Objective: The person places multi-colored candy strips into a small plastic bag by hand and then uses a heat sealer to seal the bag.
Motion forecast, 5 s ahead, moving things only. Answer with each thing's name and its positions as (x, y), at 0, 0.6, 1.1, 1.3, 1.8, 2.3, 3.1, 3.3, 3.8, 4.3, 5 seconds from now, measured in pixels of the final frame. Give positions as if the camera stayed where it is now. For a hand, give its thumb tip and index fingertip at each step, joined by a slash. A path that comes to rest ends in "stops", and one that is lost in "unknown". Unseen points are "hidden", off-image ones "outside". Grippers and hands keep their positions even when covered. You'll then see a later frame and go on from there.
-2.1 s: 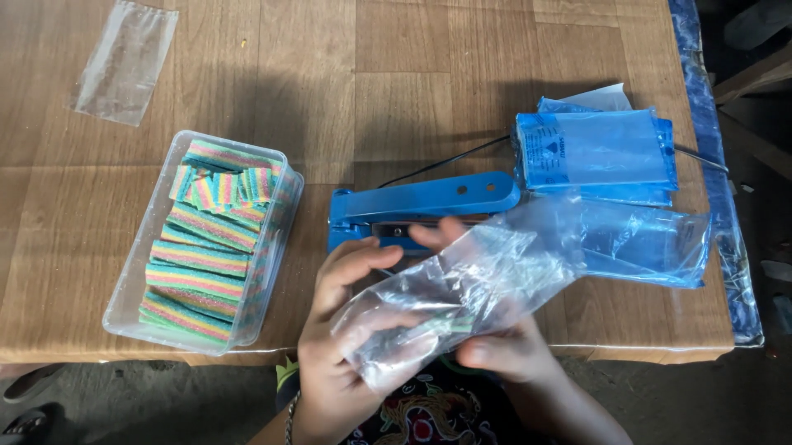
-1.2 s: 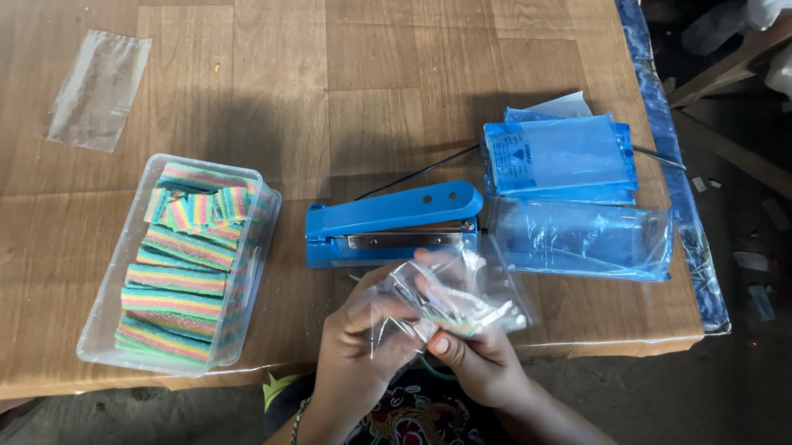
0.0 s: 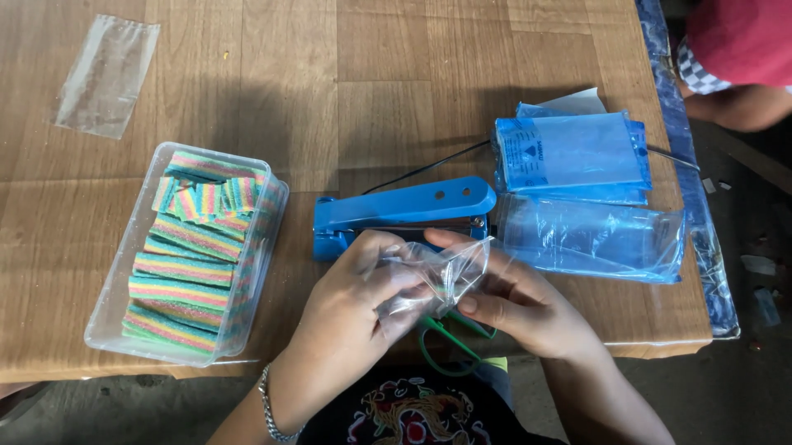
clear plastic bag: (431, 279) (423, 280) (428, 290) (421, 289) (425, 289) (428, 298) (423, 286) (430, 289) (430, 290) stops
rainbow candy piece: (443, 303) (454, 298) (459, 304) (445, 311) (459, 308) (457, 307) (454, 304) (458, 304) (467, 304) (462, 307) (460, 307)
left hand: (427, 297)/(420, 277) (431, 302)/(446, 274) (422, 322)/(440, 294) (417, 323)/(443, 298) (409, 321)/(440, 305) (412, 327)/(443, 312) (390, 313)/(431, 287) (402, 322)/(431, 300) (398, 323)/(438, 289) (395, 320)/(437, 300) (412, 325)/(437, 307)
right hand: (458, 303)/(434, 239) (464, 270)/(433, 227) (474, 308)/(435, 227) (457, 308)/(442, 223) (457, 289)/(436, 233) (460, 313)/(426, 232) (453, 299)/(447, 219) (451, 295)/(441, 225) (466, 307)/(438, 230) (461, 312)/(440, 233) (460, 304)/(450, 228)

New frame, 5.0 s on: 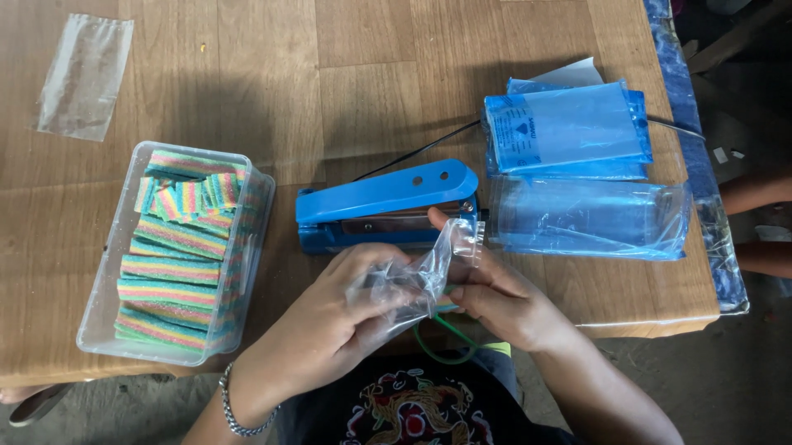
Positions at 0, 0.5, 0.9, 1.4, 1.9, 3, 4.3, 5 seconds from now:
clear plastic bag: (415, 284) (413, 291) (398, 297) (365, 314) (371, 298) (404, 282) (411, 277) (411, 274)
rainbow candy piece: (449, 295) (451, 299) (451, 300) (435, 318) (431, 307) (455, 296) (464, 291) (461, 289)
left hand: (399, 316)/(423, 297) (396, 324)/(421, 300) (368, 332)/(395, 290) (325, 349)/(360, 320) (187, 350)/(219, 303) (183, 218)/(161, 198) (185, 207)/(192, 213) (148, 225)/(166, 173)
right hand: (451, 292)/(437, 214) (439, 314)/(431, 219) (441, 310)/(432, 222) (440, 327)/(405, 259) (434, 321)/(419, 253) (456, 310)/(444, 238) (462, 304)/(454, 234) (462, 303)/(450, 231)

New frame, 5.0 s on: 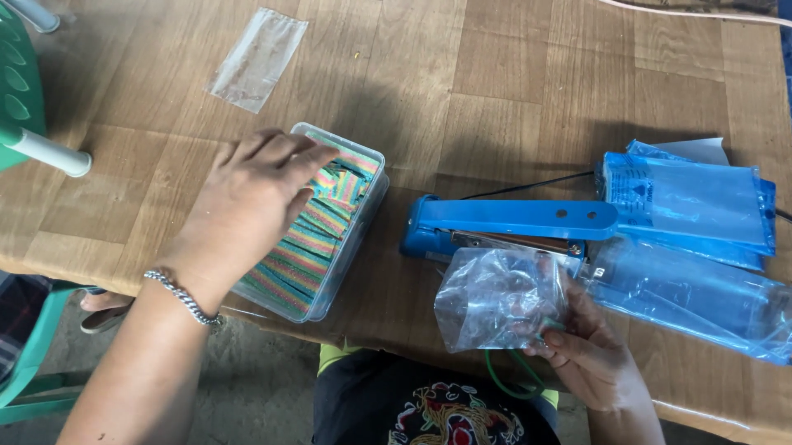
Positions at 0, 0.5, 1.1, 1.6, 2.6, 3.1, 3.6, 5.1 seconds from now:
left hand: (302, 192)/(333, 152) (313, 192)/(327, 171) (315, 194)/(315, 176) (313, 166)/(315, 156) (354, 187)/(355, 161) (339, 184)/(341, 181) (313, 197)/(356, 186) (308, 197)/(337, 189)

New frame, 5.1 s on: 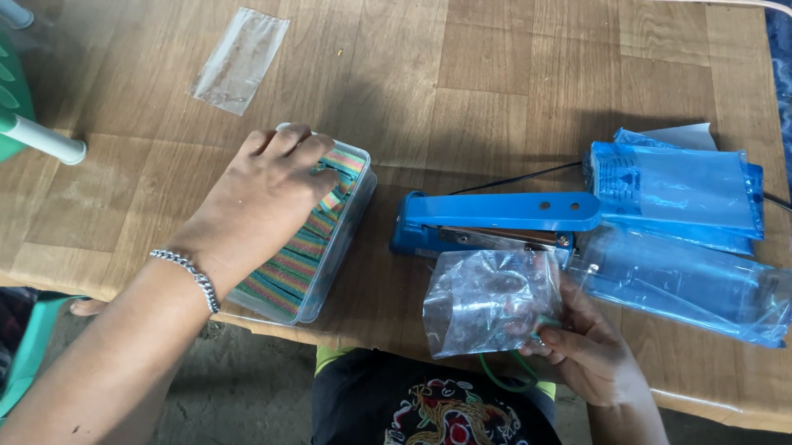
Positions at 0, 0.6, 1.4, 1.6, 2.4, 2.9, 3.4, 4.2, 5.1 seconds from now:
clear plastic bag: (493, 302) (488, 277) (470, 297) (470, 297) (482, 311) (486, 313) (483, 303) (476, 298) (469, 309)
rainbow candy piece: (546, 326) (541, 322) (511, 331) (513, 334) (534, 328) (539, 331) (537, 329) (519, 319) (508, 334)
rainbow candy piece: (332, 188) (390, 255) (463, 311) (464, 299) (480, 321) (490, 322) (483, 312) hidden (481, 304)
left hand: (292, 196)/(321, 187) (381, 269)/(381, 253) (450, 320)/(455, 298) (457, 312)/(459, 298) (474, 331)/(481, 313) (490, 341)/(493, 322) (478, 320)/(475, 312) (417, 307)/(428, 286) (473, 316)/(467, 312)
right hand: (547, 338)/(540, 269) (537, 335)/(569, 271) (503, 339)/(516, 267) (502, 343)/(514, 269) (509, 330)/(525, 261) (497, 335)/(544, 259) (501, 338)/(564, 256) (424, 371)/(404, 345) (609, 324)/(595, 280)

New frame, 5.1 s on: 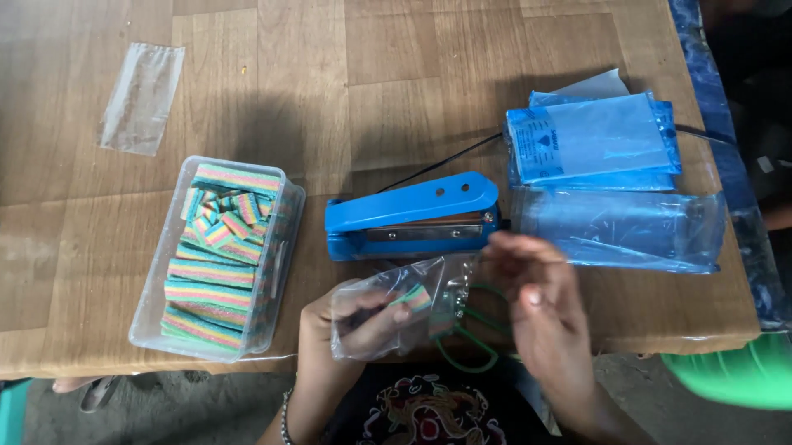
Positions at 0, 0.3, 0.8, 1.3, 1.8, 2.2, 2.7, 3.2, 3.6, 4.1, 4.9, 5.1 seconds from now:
clear plastic bag: (402, 305) (406, 310) (417, 312) (427, 306) (422, 306) (424, 311) (420, 312) (423, 328) (422, 324) (424, 322) (374, 315) (366, 312)
rainbow candy piece: (443, 321) (445, 325) (447, 330) (445, 331) (441, 331) (446, 335) (453, 332) (460, 335) (457, 335) (457, 336) (426, 344) (417, 340)
rainbow candy piece: (413, 298) (419, 301) (429, 310) (435, 307) (435, 308) (443, 314) (442, 309) (454, 314) (453, 313) (451, 315) (430, 326) (419, 321)
left hand: (406, 311)/(402, 309) (412, 317)/(405, 311) (417, 322)/(418, 307) (417, 307)/(421, 300) (407, 304)/(403, 299) (420, 317)/(412, 309) (409, 322)/(414, 307) (423, 346)/(430, 308) (409, 348)/(430, 322) (412, 355)/(441, 324) (320, 326)/(367, 301) (318, 317)/(354, 296)
right hand: (530, 291)/(515, 250) (480, 301)/(452, 261) (460, 311)/(439, 285) (450, 314)/(439, 261) (450, 322)/(443, 260) (449, 326)/(442, 262) (461, 315)/(455, 253) (460, 314)/(449, 256) (460, 311)/(447, 257) (458, 312)/(446, 256) (441, 320)/(425, 292) (435, 309)/(417, 293)

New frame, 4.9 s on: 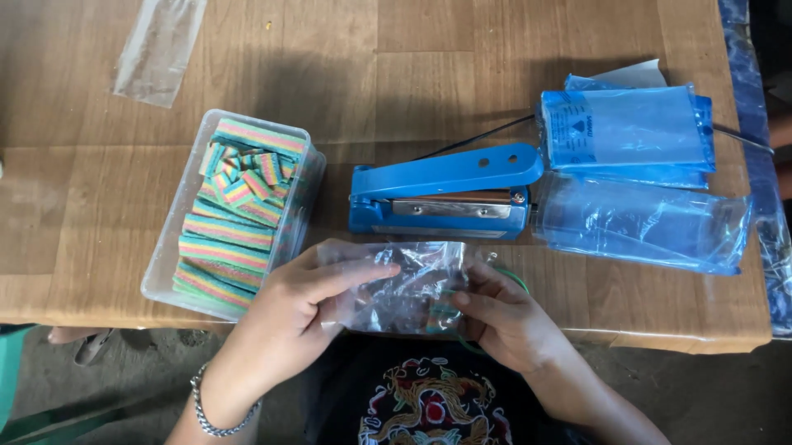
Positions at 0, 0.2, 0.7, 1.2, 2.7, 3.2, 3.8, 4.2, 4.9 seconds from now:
clear plastic bag: (394, 288) (387, 284) (396, 287) (446, 262) (458, 260) (456, 257) (446, 257) (425, 266) (428, 273)
rainbow candy piece: (441, 323) (432, 318) (432, 318) (470, 306) (483, 305) (483, 305) (476, 302) (462, 298) (461, 302)
rainbow candy piece: (445, 305) (435, 299) (438, 298) (478, 284) (490, 286) (491, 286) (484, 282) (469, 282) (474, 288)
rainbow candy piece: hidden hidden hidden hidden (239, 187) (240, 192) (242, 198) (279, 225) (324, 288)
left hand: (341, 294)/(394, 272) (341, 284)/(383, 264) (306, 292)/(333, 264) (245, 210)/(237, 178) (229, 192)/(235, 171) (215, 209)/(251, 177) (248, 215)/(234, 201) (265, 234)/(269, 219) (324, 295)/(319, 281)
right hand: (457, 299)/(443, 271) (453, 288)/(435, 272) (444, 302)/(438, 270) (481, 288)/(474, 259) (492, 288)/(481, 251) (495, 287)/(485, 250) (489, 286)/(480, 251) (473, 286)/(458, 249) (477, 295)/(471, 239)

